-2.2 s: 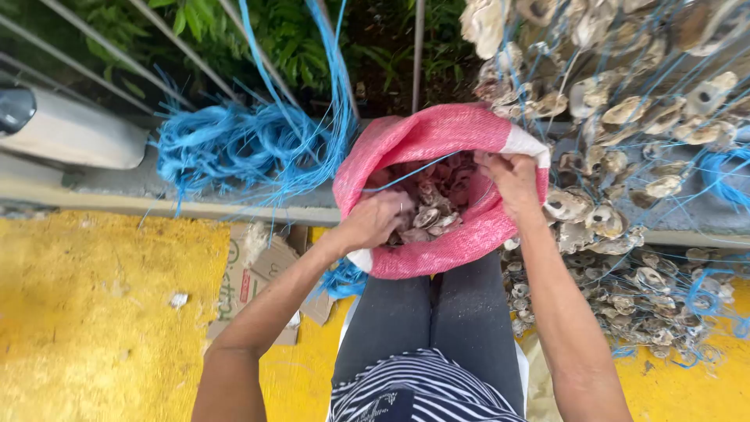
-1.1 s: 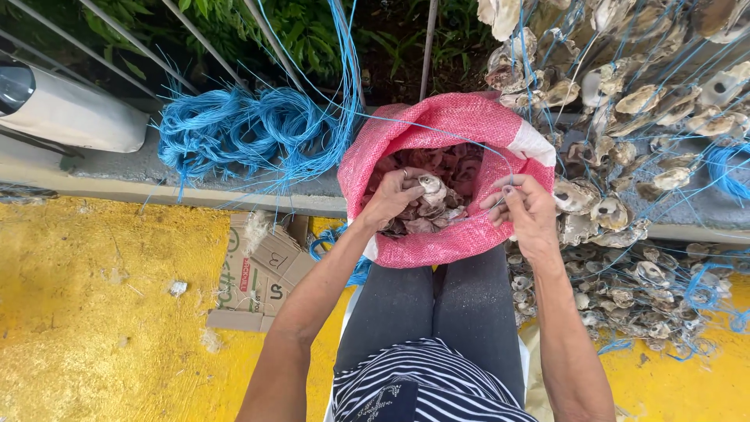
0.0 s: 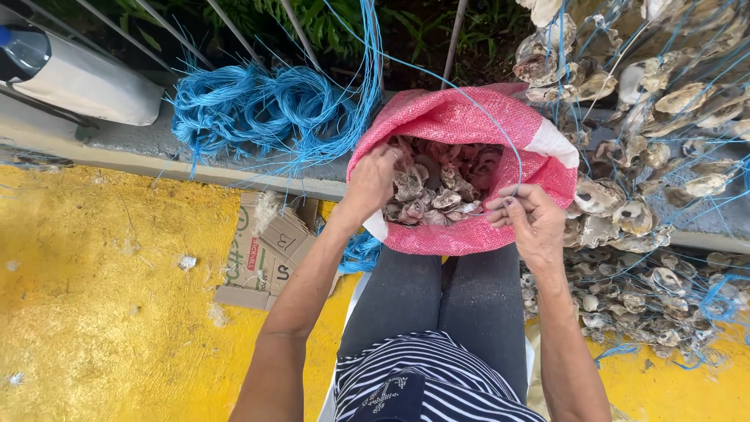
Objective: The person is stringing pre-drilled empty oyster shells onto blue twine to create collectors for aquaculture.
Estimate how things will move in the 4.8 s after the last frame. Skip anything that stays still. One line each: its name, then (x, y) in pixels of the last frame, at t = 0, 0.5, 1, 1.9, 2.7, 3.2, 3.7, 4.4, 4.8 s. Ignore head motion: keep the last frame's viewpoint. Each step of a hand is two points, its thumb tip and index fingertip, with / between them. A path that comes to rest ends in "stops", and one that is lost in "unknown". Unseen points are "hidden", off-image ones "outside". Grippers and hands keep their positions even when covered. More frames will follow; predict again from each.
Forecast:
blue twine strand: (459, 90) (462, 90) (477, 84) (475, 87) (467, 85) (455, 35) (473, 18) (466, 10) (456, 11)
left hand: (384, 173)/(399, 154) (403, 166)/(404, 161) (426, 163)/(432, 158) (416, 160)/(420, 152) (514, 113)/(517, 100) (506, 138)/(518, 118) (443, 153)/(464, 145) (458, 163)/(465, 158) (493, 152)/(507, 135)
right hand: (509, 198)/(503, 191) (514, 200)/(508, 194) (530, 201)/(524, 195) (526, 199)/(518, 194) (533, 200)/(526, 192) (501, 172)/(502, 149) (516, 158)/(507, 149) (526, 155)/(515, 152) (531, 150)/(518, 151)

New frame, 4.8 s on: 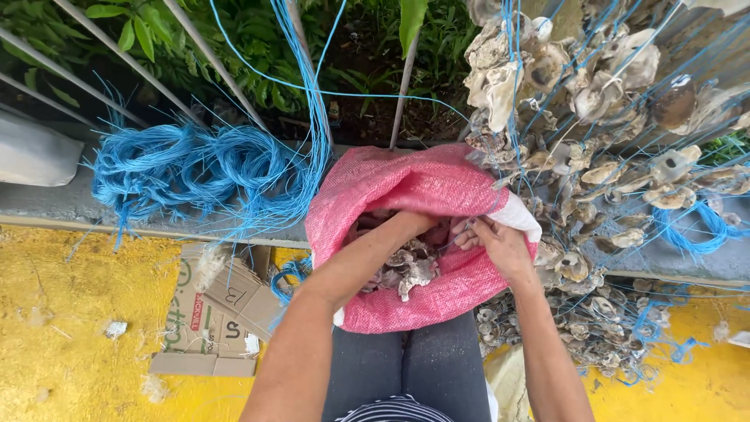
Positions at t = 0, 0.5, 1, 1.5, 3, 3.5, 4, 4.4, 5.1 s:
blue twine strand: (393, 96) (385, 100) (385, 99) (386, 100) (406, 112) (414, 128) (410, 129) (412, 132) (478, 146)
left hand: (439, 209)/(450, 193) (464, 183)/(468, 165) (431, 199)/(434, 180) (444, 205)/(449, 184) (393, 223)/(404, 213) (394, 237)/(392, 230) (411, 265)/(411, 245) (404, 256)/(411, 255) (394, 252)/(409, 245)
right hand: (473, 222)/(461, 221) (476, 224)/(466, 221) (475, 222)/(463, 222) (475, 222)/(464, 221) (447, 249)/(435, 239) (460, 259)/(450, 247) (443, 259)/(432, 243) (439, 258)/(429, 244) (492, 277)/(485, 271)

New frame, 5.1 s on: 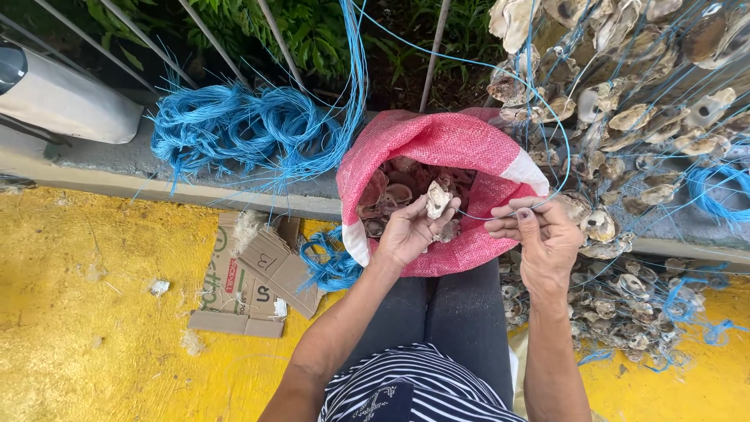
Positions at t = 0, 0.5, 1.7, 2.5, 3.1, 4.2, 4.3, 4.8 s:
blue twine strand: (516, 75) (519, 80) (521, 80) (522, 47) outside outside outside outside
large pale oyster shell: (438, 199) (443, 207) (443, 207) (440, 220) (367, 155) outside outside outside
left hand: (424, 195)/(439, 190) (428, 199)/(442, 189) (438, 213)/(428, 196) (442, 199)/(454, 196) (342, 113)/(381, 118) outside outside outside
right hand: (523, 208)/(515, 204) (521, 212)/(512, 208) (492, 211)/(485, 206) (464, 205)/(458, 180) (490, 196)/(485, 186) (492, 149)/(491, 133) (497, 145)/(500, 112) outside

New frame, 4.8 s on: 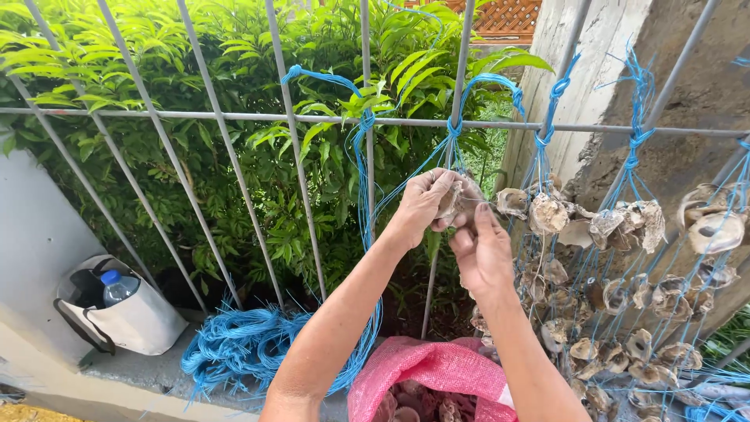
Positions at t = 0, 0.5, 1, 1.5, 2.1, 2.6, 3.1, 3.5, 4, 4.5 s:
blue twine strand: (387, 197) (388, 196) (407, 241) (426, 219) (401, 210) (477, 266) (470, 292) (473, 293) (462, 298) (463, 295)
large pale oyster shell: (457, 199) (457, 196) (472, 196) (473, 194) (478, 207) (478, 201) (476, 198) (481, 197) (477, 193) (470, 191)
left hand: (450, 172)/(461, 186) (453, 164)/(460, 171) (461, 165)/(456, 160) (458, 153)/(456, 167) (461, 176)/(453, 173) (460, 180)/(453, 174) (456, 189)/(460, 174) (467, 194)/(474, 184) (470, 178)/(467, 180) (451, 171)/(464, 169)
right hand: (480, 208)/(465, 198) (508, 184)/(498, 177) (469, 145)/(463, 136) (470, 157)/(473, 154) (504, 174)/(494, 176) (506, 366)/(484, 356) outside/(466, 420) outside outside outside

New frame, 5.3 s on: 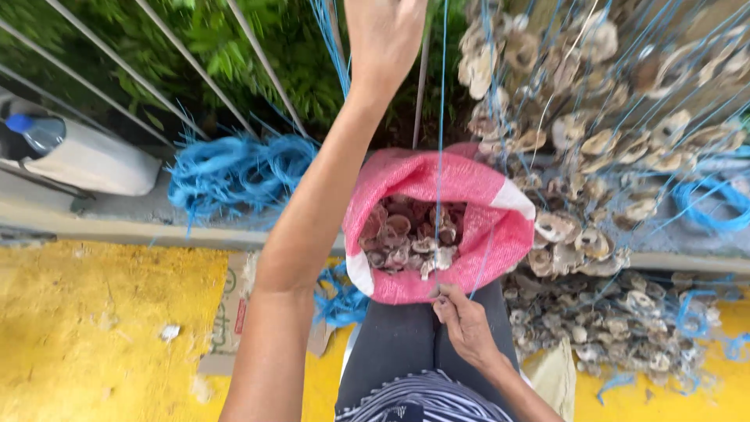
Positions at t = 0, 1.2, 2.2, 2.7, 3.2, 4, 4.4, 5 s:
blue twine strand: (441, 147) (394, 178) (504, 138) (497, 128) (498, 127) (504, 121) (505, 123) (465, 70)
small oyster shell: hidden hidden (425, 219) (433, 217) (438, 225) (444, 229) (445, 231) (427, 236)
right hand: (442, 304)/(434, 300) (488, 260)/(479, 252) (516, 261)/(507, 256) (496, 236)/(490, 235) (487, 227)/(482, 227) (485, 236)/(479, 236) (479, 237)/(476, 236) (439, 234)/(434, 222)

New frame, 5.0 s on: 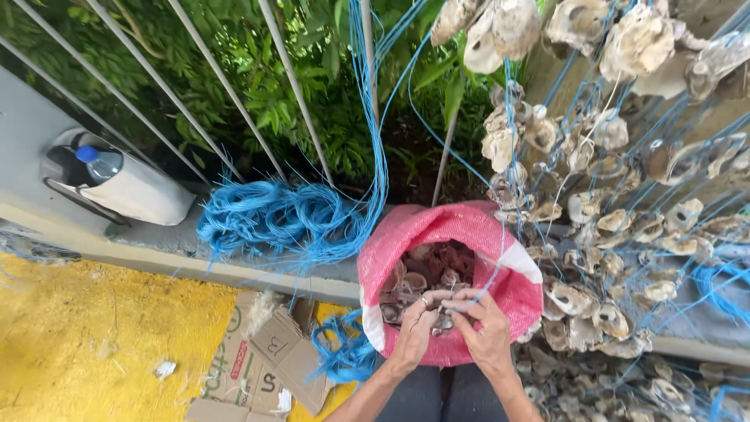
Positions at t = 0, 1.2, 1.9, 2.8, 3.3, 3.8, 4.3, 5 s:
blue twine strand: (475, 172) (452, 189) (443, 143) (458, 133) (477, 104) (501, 112) (516, 153) (467, 229)
small oyster shell: (443, 316) (430, 300) (428, 211) (457, 195) (470, 186) (484, 177) (477, 157) (490, 148)
left hand: (436, 312)/(451, 296) (440, 298)/(443, 307) (436, 184)/(450, 201) (462, 172)/(472, 175) (468, 170)/(467, 147) (480, 162)/(490, 152) (478, 140)/(477, 130) (479, 152)/(491, 132)
right hand: (455, 315)/(449, 303) (476, 334)/(459, 288) (468, 270)/(458, 258) (502, 181)/(485, 168) (487, 132)/(464, 108) (503, 147)/(512, 134) (545, 213)/(529, 220) (460, 321)/(446, 315)

